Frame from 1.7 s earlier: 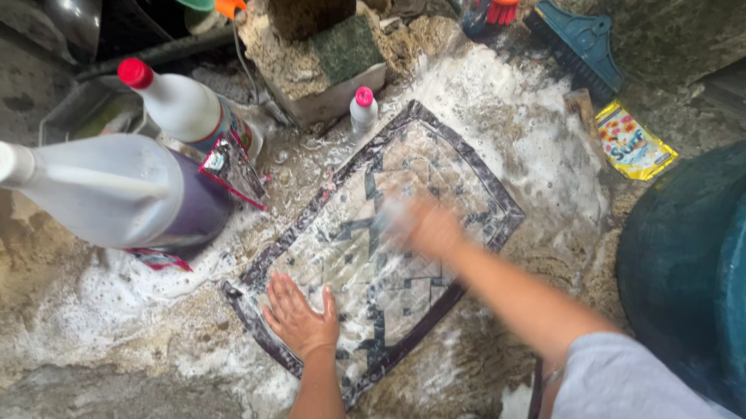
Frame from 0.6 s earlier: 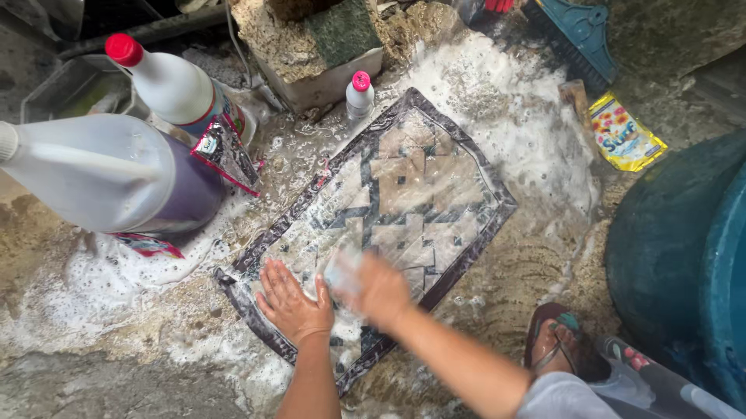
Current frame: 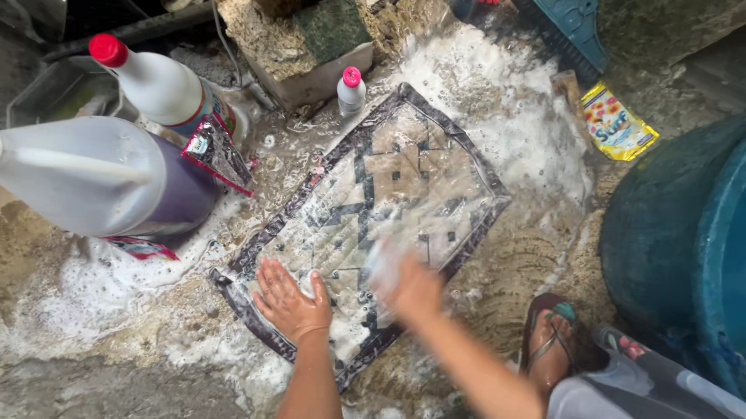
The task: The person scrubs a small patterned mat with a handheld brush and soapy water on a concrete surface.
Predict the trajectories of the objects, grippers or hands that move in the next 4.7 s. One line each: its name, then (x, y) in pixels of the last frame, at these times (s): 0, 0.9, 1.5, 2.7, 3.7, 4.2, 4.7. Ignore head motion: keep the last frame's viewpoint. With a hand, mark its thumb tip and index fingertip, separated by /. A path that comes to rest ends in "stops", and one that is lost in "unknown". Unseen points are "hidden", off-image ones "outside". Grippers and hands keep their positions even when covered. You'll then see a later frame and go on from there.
light blue scrub brush: (382, 263) (414, 229) (394, 215) (415, 158) (298, 247) (341, 248) (437, 195)
left hand: (312, 274)/(270, 260) (313, 275)/(274, 259) (308, 275)/(271, 259) (310, 276)/(275, 260) (305, 276)/(283, 261) (271, 279)/(282, 252) (310, 278)/(301, 244)
right hand: (380, 275)/(397, 242) (413, 242)/(427, 214) (394, 228)/(409, 200) (407, 169)/(418, 141) (303, 260)/(299, 227) (344, 270)/(347, 239) (424, 207)/(438, 176)

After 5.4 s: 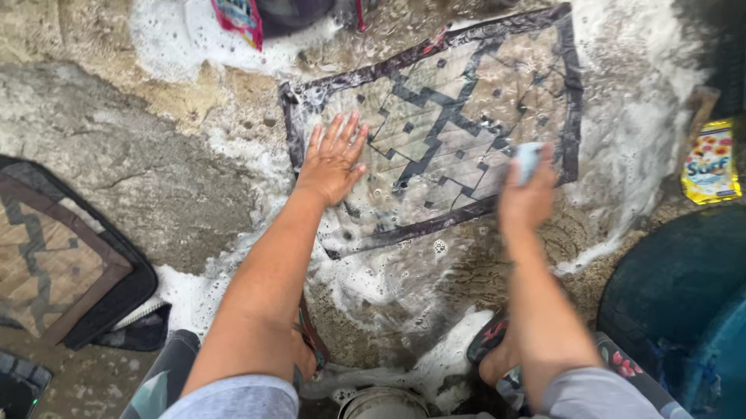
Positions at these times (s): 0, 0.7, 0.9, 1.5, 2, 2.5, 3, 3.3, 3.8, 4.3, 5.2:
light blue scrub brush: (528, 162) (539, 96) (542, 90) (673, 13) (620, 55) (470, 60) (397, 73) (575, 41) (442, 56) (398, 48) (517, 54)
small patterned mat with dark border: (437, 137) (437, 137) (437, 137) (507, 99) (540, 92) (539, 86) stops
left hand: (364, 167)/(367, 126) (375, 173)/(370, 125) (379, 169)/(373, 123) (418, 144)/(409, 102) (464, 158)/(454, 116) (458, 170)/(457, 137) (454, 172)/(458, 138) (458, 167)/(460, 134) (451, 172)/(452, 147) (453, 174)/(450, 139) (454, 165)/(457, 135)
right hand: (497, 162)/(528, 147) (518, 101)/(559, 85) (520, 98)/(562, 79) (646, 51)/(699, 15) (596, 55)/(661, 29) (469, 69)/(480, 50) (403, 84)/(427, 59) (546, 49)/(587, 32) (430, 70)/(462, 32) (391, 67)/(417, 30) (496, 71)/(512, 46)

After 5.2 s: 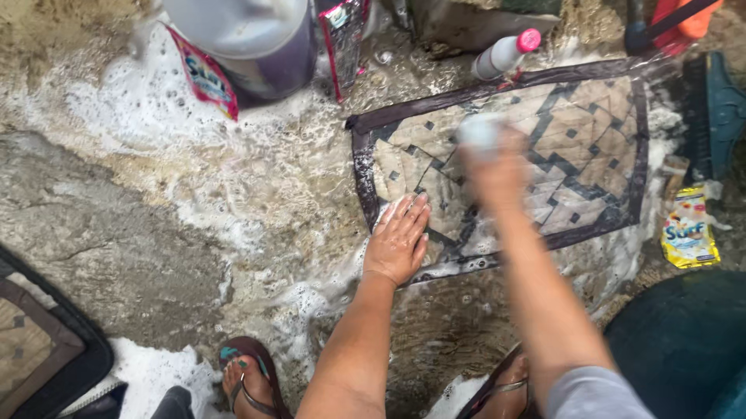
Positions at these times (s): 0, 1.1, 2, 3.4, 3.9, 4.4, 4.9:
light blue scrub brush: (480, 135) (427, 138) (363, 236) (440, 228) (462, 191) (549, 136) (385, 277)
left hand: (424, 238)/(426, 208) (348, 160)/(370, 136) (349, 159)/(370, 135) (373, 167)/(369, 131) (372, 166)/(368, 130) (369, 168)/(366, 133) (366, 164)/(367, 133)
right hand: (461, 148)/(475, 129) (421, 154)/(451, 128) (366, 247)/(383, 206) (437, 232)/(468, 207) (449, 199)/(487, 171) (524, 144)/(564, 125) (385, 284)/(400, 245)

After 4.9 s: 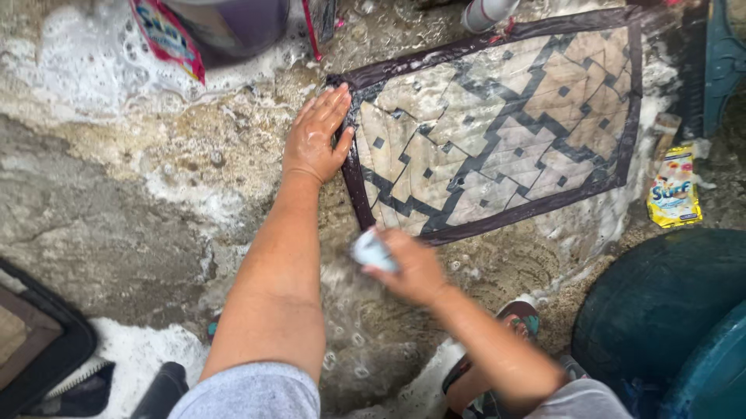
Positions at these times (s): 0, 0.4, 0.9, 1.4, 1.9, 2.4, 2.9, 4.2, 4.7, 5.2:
light blue scrub brush: (373, 250) (543, 62) (503, 125) (363, 140) (404, 68) (398, 59) (439, 126) (481, 163) (341, 230) (521, 56)
left hand: (349, 129)/(350, 95) (343, 122)/(351, 92) (346, 119)/(353, 85) (339, 125)/(349, 85) (340, 118)/(343, 75) (327, 118)/(330, 70) (325, 122)/(332, 71) (343, 120)/(338, 75) (342, 117)/(343, 78) (348, 116)/(344, 72)
right hand: (374, 257)/(388, 216) (512, 73)/(557, 58) (487, 144)/(518, 115) (363, 159)/(379, 119) (400, 89)/(431, 51) (393, 80)/(420, 46) (424, 154)/(450, 106) (463, 177)/(502, 143) (344, 242)/(353, 202) (499, 72)/(545, 40)

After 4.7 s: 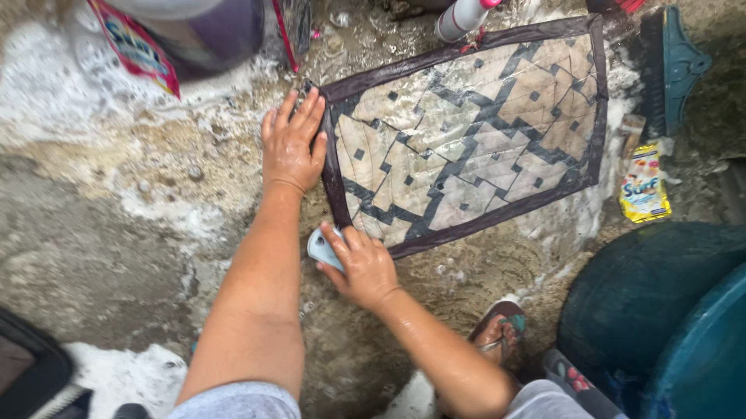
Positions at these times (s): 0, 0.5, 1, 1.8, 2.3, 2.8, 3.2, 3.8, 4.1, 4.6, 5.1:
light blue scrub brush: (326, 247) (493, 72) (489, 56) (358, 88) (368, 79) (385, 235) (440, 97) (508, 118) (360, 241) (506, 87) (485, 103)
left hand: (324, 135)/(322, 97) (329, 134)/(324, 91) (323, 131)/(321, 91) (301, 131)/(305, 85) (290, 132)/(291, 82) (328, 135)/(325, 99) (334, 138)/(335, 105) (335, 138)/(338, 106) (333, 138)/(334, 105) (336, 137)/(336, 103) (331, 131)/(333, 98)
right hand: (329, 259)/(337, 218) (474, 88)/(515, 58) (464, 62)/(506, 37) (354, 107)/(370, 63) (353, 112)/(362, 63) (394, 246)/(398, 205) (434, 113)/(465, 80) (482, 130)/(517, 100) (362, 249)/(383, 211) (477, 95)/(517, 71) (468, 115)/(496, 92)

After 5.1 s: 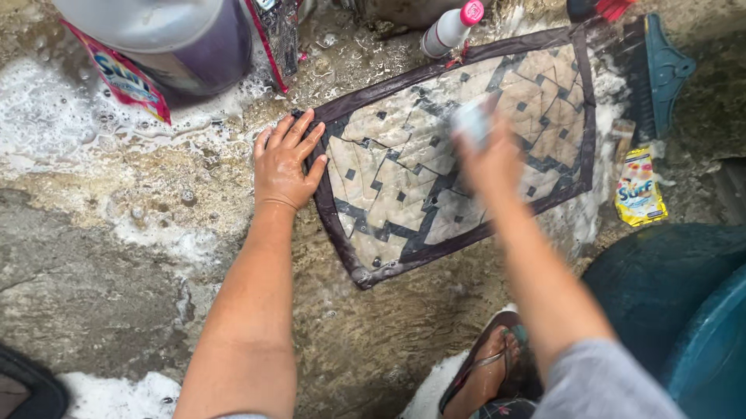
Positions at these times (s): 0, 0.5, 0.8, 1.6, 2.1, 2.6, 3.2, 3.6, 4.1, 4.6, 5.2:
light blue scrub brush: (471, 123) (361, 151) (460, 84) (329, 135) (445, 145) (341, 254) (357, 260) (505, 93) (324, 282) (422, 95) (453, 81)
left hand: (323, 159)/(322, 127) (323, 157)/(319, 121) (315, 154)/(310, 115) (283, 160)/(280, 112) (312, 155)/(304, 124) (317, 159)/(306, 126) (316, 159)/(305, 126) (316, 159)/(307, 127) (317, 158)/(308, 127) (315, 153)/(309, 123) (311, 150)/(307, 121)
right hand: (455, 136)/(481, 113) (358, 161)/(375, 127) (437, 92)/(471, 68) (329, 154)/(339, 109) (427, 162)/(452, 129) (336, 267)/(348, 226) (355, 266)/(379, 229) (482, 102)/(522, 76) (325, 295)/(320, 250) (412, 111)/(439, 92) (434, 93)/(470, 63)

